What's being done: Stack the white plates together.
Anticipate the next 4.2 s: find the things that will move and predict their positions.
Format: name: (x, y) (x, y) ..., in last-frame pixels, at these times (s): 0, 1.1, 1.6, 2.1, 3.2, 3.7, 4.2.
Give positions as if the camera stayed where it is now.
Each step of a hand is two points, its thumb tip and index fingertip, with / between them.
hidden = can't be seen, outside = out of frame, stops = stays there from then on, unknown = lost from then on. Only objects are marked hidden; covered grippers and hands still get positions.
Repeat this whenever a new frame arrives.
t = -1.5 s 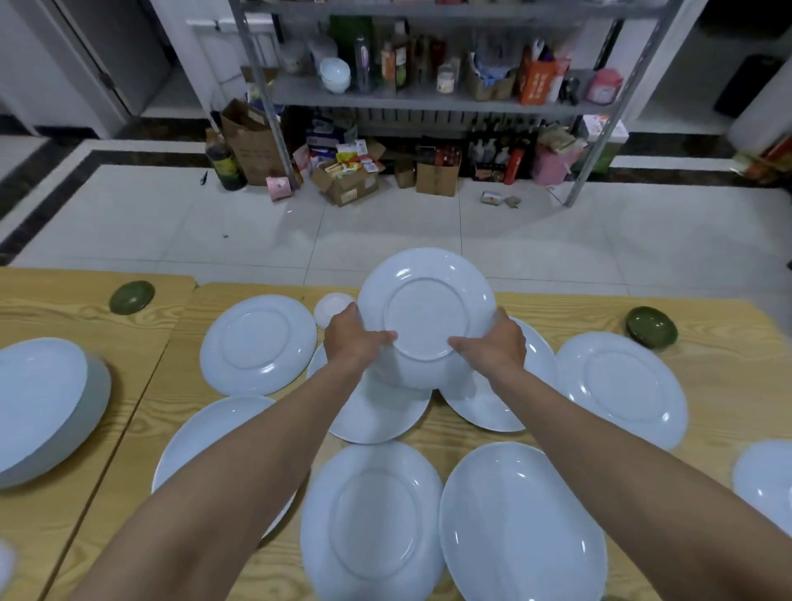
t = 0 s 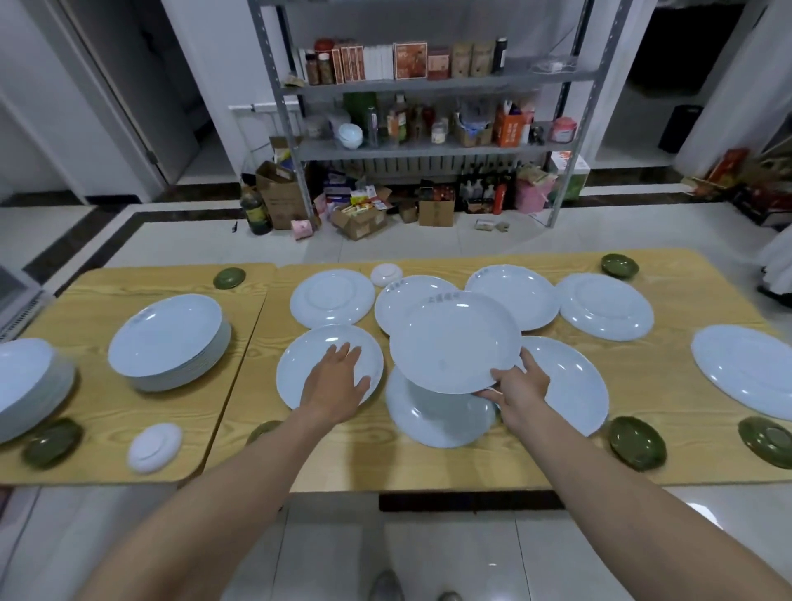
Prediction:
white plate with lettering: (454, 342) (386, 336) (374, 338) (358, 312) (230, 293) (220, 301) (204, 314)
white plate with lettering: (325, 366) (329, 371) (328, 372) (302, 352) (155, 323) (152, 337) (148, 344)
left hand: (367, 372)/(354, 342) (296, 397)/(271, 368) (292, 398)/(281, 360) (276, 384)/(249, 351) (136, 359)/(101, 342) (128, 365)/(104, 352) (128, 367)/(105, 359)
right hand: (488, 373)/(509, 343) (398, 368)/(432, 344) (384, 366)/(419, 347) (371, 342)/(406, 320) (228, 321)/(266, 297) (212, 324)/(247, 301) (194, 332)/(231, 310)

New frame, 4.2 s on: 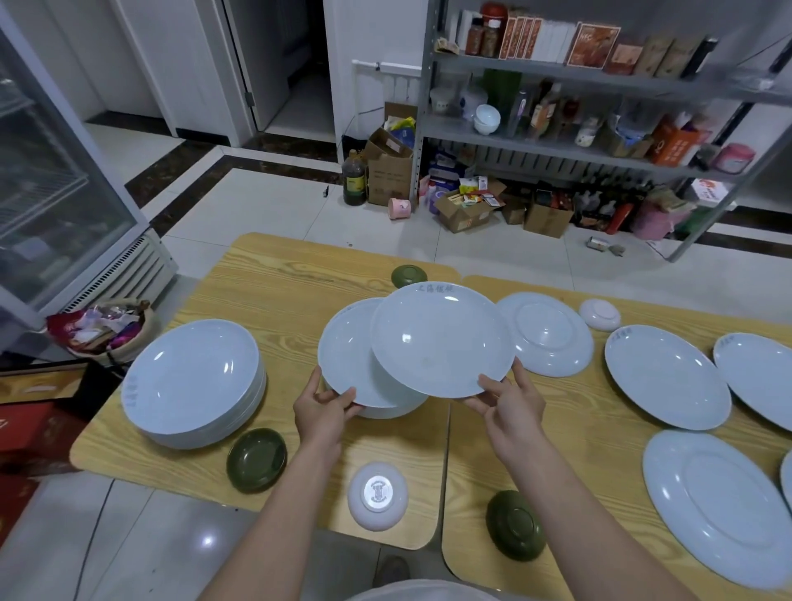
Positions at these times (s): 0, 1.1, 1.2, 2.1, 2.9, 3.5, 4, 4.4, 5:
white plate with lettering: (442, 340) (394, 347) (393, 347) (387, 340) (387, 340) (387, 340) hidden hidden hidden
white plate with lettering: (359, 357) (326, 361) (326, 363) hidden hidden hidden hidden hidden hidden
white plate with lettering: (787, 478) (787, 478) (787, 478) (787, 478) (787, 478) (787, 478) (787, 478) (787, 478) outside
left hand: (357, 391)/(317, 368) (347, 391)/(322, 364) (346, 393)/(321, 365) (348, 376)/(347, 356) outside outside outside outside outside
right hand: (474, 378)/(499, 351) (425, 372)/(449, 350) (425, 374)/(445, 351) (440, 378)/(452, 364) outside outside outside outside outside

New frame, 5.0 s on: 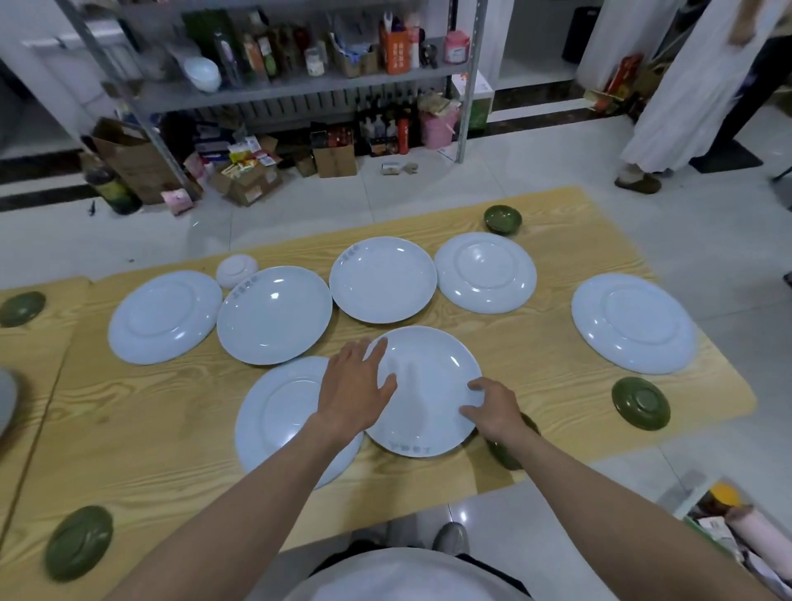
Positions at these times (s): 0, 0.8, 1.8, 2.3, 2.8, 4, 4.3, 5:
white plate with lettering: (421, 390) (495, 326) (479, 261) (469, 260) (465, 255) (101, 384) outside outside
white plate with lettering: (382, 279) (382, 279) (382, 279) (376, 286) (379, 290) (24, 442) outside outside
left hand: (392, 369)/(380, 334) (419, 355)/(405, 313) (388, 328)/(367, 307) (381, 320)/(348, 302) (387, 327)/(342, 298) (22, 577)/outside outside outside
right hand: (466, 406)/(473, 382) (547, 355)/(566, 319) (512, 291)/(540, 274) (497, 287)/(524, 275) (500, 285)/(528, 269) (201, 454)/(266, 375) (12, 559)/(105, 458) outside

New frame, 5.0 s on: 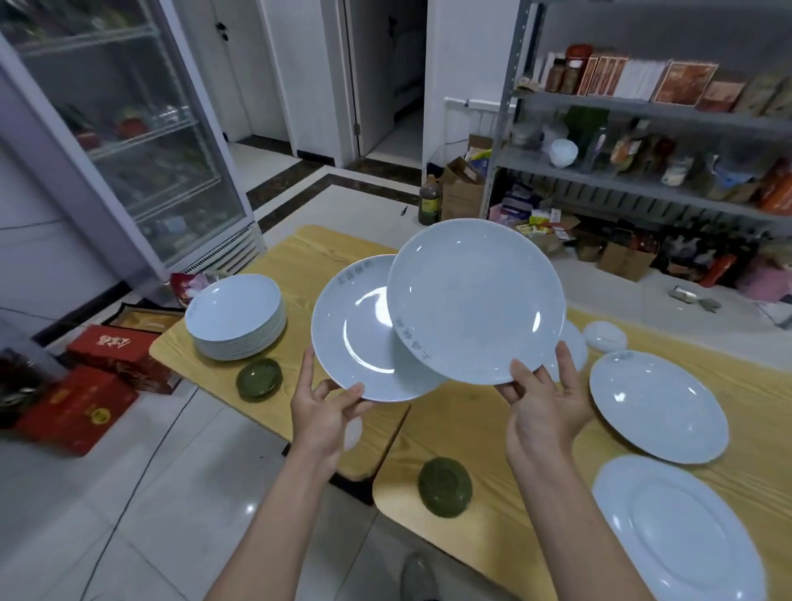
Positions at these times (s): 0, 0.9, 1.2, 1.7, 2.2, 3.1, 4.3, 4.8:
white plate with lettering: (476, 301) (376, 248) (368, 252) (347, 271) (339, 272) (332, 277) (405, 342) hidden
white plate with lettering: (369, 330) (350, 309) (349, 311) (327, 308) (321, 308) hidden hidden hidden
left hand: (364, 391)/(313, 345) (341, 346)/(315, 315) (339, 342)/(320, 316) (340, 340)/(324, 312) (338, 340)/(324, 312) (334, 343)/(323, 309) outside outside
right hand: (509, 360)/(552, 341) (437, 327)/(480, 321) (427, 329)/(469, 322) (400, 335)/(437, 330) (397, 335)/(429, 324) (390, 342)/(419, 333) outside outside

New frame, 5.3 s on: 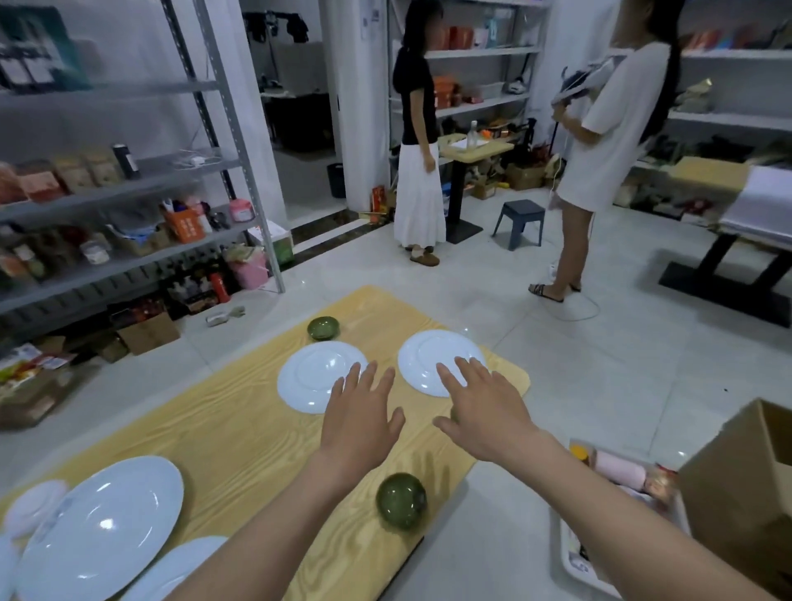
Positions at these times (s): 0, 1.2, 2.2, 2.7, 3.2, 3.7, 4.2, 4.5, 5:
white plate with lettering: (439, 362) (439, 362) (441, 361) (438, 339) (438, 294) (436, 316) (439, 362) (437, 366) (442, 358)
left hand: (400, 401)/(389, 359) (449, 333)/(431, 316) (430, 363)/(401, 381) (427, 339)/(400, 347) (410, 291)/(407, 295) (402, 330)/(393, 324) (411, 383)/(393, 375) (411, 387)/(395, 375) (412, 369)/(418, 362)
right hand: (431, 411)/(439, 356) (470, 331)/(465, 307) (459, 347)/(471, 341) (459, 324)/(462, 323) (471, 269)/(469, 284) (477, 310)/(472, 304) (481, 354)/(469, 339) (481, 360)/(469, 345) (473, 339)/(466, 339)

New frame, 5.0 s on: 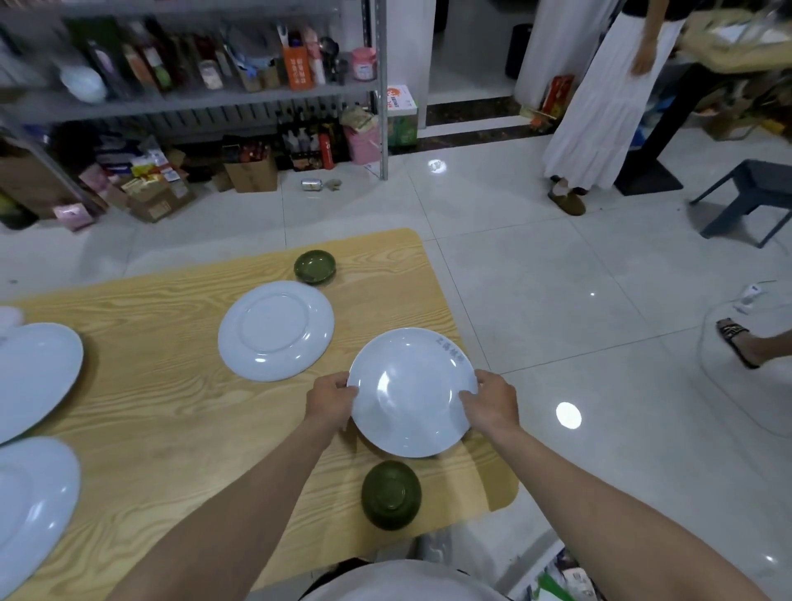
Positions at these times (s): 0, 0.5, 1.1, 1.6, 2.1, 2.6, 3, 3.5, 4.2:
white plate: (276, 328) (276, 328) (276, 328) (280, 327) (284, 333) (281, 332) (278, 310) (313, 274) (372, 289)
left hand: (354, 391)/(368, 385) (350, 364)/(336, 326) (290, 338)/(273, 306) (260, 332)/(237, 317) (253, 326)/(225, 335) (243, 319)/(220, 334) (235, 300)/(212, 308) (268, 278)/(236, 269) (305, 309)/(305, 287)
right hand: (466, 396)/(462, 386) (396, 364)/(394, 317) (325, 338)/(321, 294) (301, 321)/(313, 291) (292, 315)/(326, 312) (293, 313)/(320, 312) (298, 286)/(315, 288) (356, 232)/(377, 261) (426, 312)/(423, 283)

